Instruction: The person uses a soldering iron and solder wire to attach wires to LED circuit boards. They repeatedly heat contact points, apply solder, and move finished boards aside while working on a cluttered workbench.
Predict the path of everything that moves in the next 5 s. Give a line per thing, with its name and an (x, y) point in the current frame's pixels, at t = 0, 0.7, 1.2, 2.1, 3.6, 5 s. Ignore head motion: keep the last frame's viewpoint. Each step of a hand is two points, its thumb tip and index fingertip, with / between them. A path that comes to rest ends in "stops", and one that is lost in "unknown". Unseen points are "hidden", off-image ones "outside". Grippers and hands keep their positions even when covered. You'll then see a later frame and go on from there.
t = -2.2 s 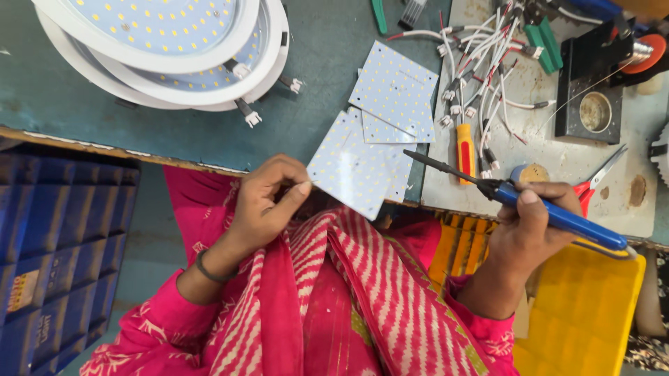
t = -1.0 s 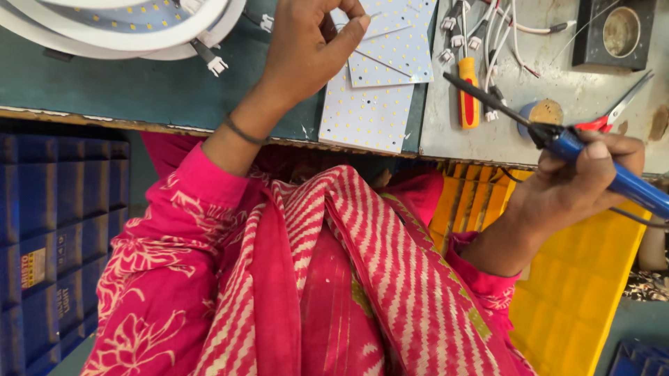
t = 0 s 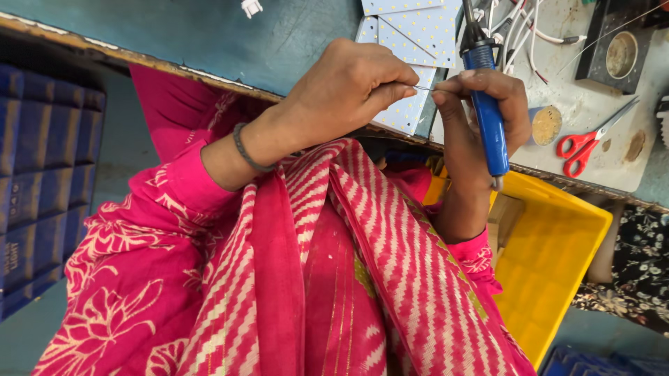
blue soldering iron: (481, 78) (455, 80) (501, 101) (505, 129) (516, 131) (513, 129)
short piece of solder wire: (422, 89) (404, 103) (384, 79) (377, 80) (394, 80) (389, 74)
left hand: (414, 96)/(411, 82) (386, 108)/(386, 101) (373, 87)/(365, 82) (364, 87)/(357, 88) (387, 84)/(379, 82) (380, 79)/(370, 77)
right hand: (437, 90)/(471, 87) (421, 106)/(447, 92) (515, 132)/(519, 97) (517, 123)/(516, 120) (532, 126)/(530, 124) (532, 123)/(526, 124)

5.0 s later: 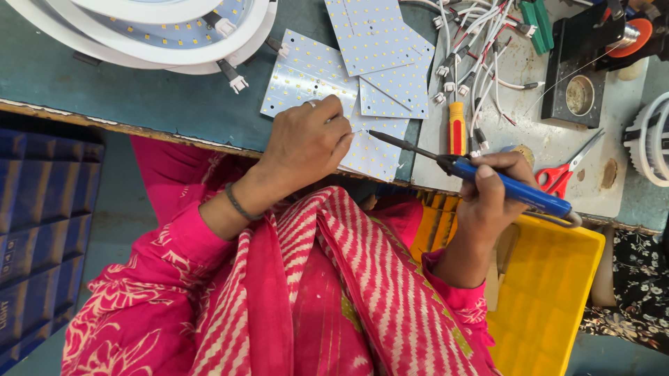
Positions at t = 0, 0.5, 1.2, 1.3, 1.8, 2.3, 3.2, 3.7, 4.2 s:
blue soldering iron: (473, 172) (461, 167) (462, 164) (468, 164) (479, 172) (473, 170) (485, 173) (472, 175) (464, 172)
short piece of solder wire: (359, 132) (357, 134) (358, 132) (358, 132) hidden hidden hidden (348, 172) (348, 172)
left hand: (351, 137)/(341, 136) (346, 136)/(337, 138) (353, 134)/(344, 134) (353, 133)/(342, 131) (353, 136)/(349, 138) (354, 137)/(349, 139) (360, 152)/(352, 150) (338, 169)/(336, 160) (337, 169)/(336, 158)
right hand: (487, 167)/(483, 167) (475, 161)/(470, 159) (468, 158)/(464, 154) (478, 158)/(473, 154) (487, 164)/(483, 161) (482, 165)/(478, 161) (502, 167)/(497, 164) (484, 169)/(479, 167) (469, 168)/(464, 165)

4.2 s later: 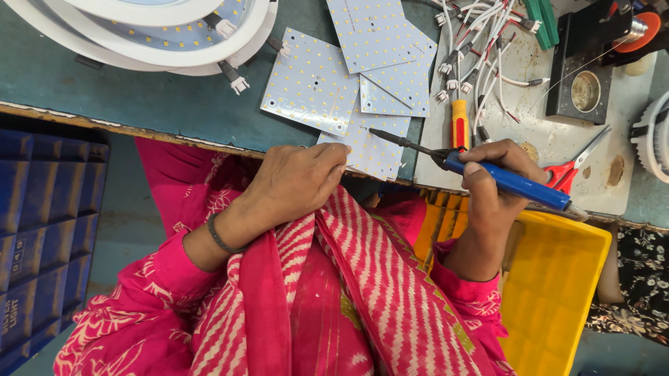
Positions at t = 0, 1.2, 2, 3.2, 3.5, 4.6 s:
blue soldering iron: (470, 168) (475, 164) (411, 156) (416, 82) (441, 101) (462, 181)
square white LED board: (368, 142) (368, 142) (362, 142) (363, 90) stops
square white LED board: hidden hidden (336, 162) (360, 150) (367, 149) (372, 150)
short piece of solder wire: (353, 169) (352, 170) (335, 159) (345, 195) hidden hidden
left hand: (342, 166)/(341, 155) (341, 167)/(343, 153) (329, 160)/(330, 147) (337, 198)/(335, 190) (333, 171)/(330, 164) (348, 148)/(341, 146)
right hand: (475, 164)/(471, 161) (488, 160)/(482, 157) (380, 189)/(404, 162) (375, 119)/(400, 80) (404, 132)/(428, 104) (472, 173)/(468, 170)

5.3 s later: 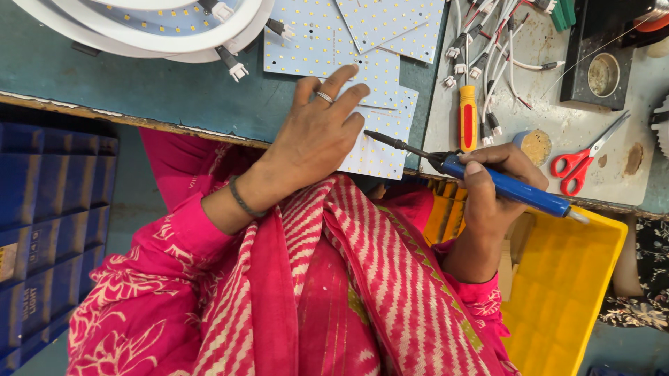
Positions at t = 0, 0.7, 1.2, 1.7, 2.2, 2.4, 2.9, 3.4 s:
blue soldering iron: (468, 172) (490, 176) (484, 175) (488, 175) (482, 174) (488, 176) (478, 175) (486, 177)
left hand: (351, 127)/(348, 125) (362, 128)/(362, 125) (366, 130)/(366, 129) (350, 126)/(361, 116) (348, 127)/(359, 117) (347, 129)/(355, 118) (330, 133)/(341, 122) (329, 135)/(337, 126)
right hand: (476, 164)/(473, 163) (502, 168)/(494, 168) (496, 167)/(492, 164) (499, 166)/(491, 167) (495, 165)/(490, 163) (508, 169)/(504, 166) (494, 168)/(490, 167) (504, 172)/(500, 171)

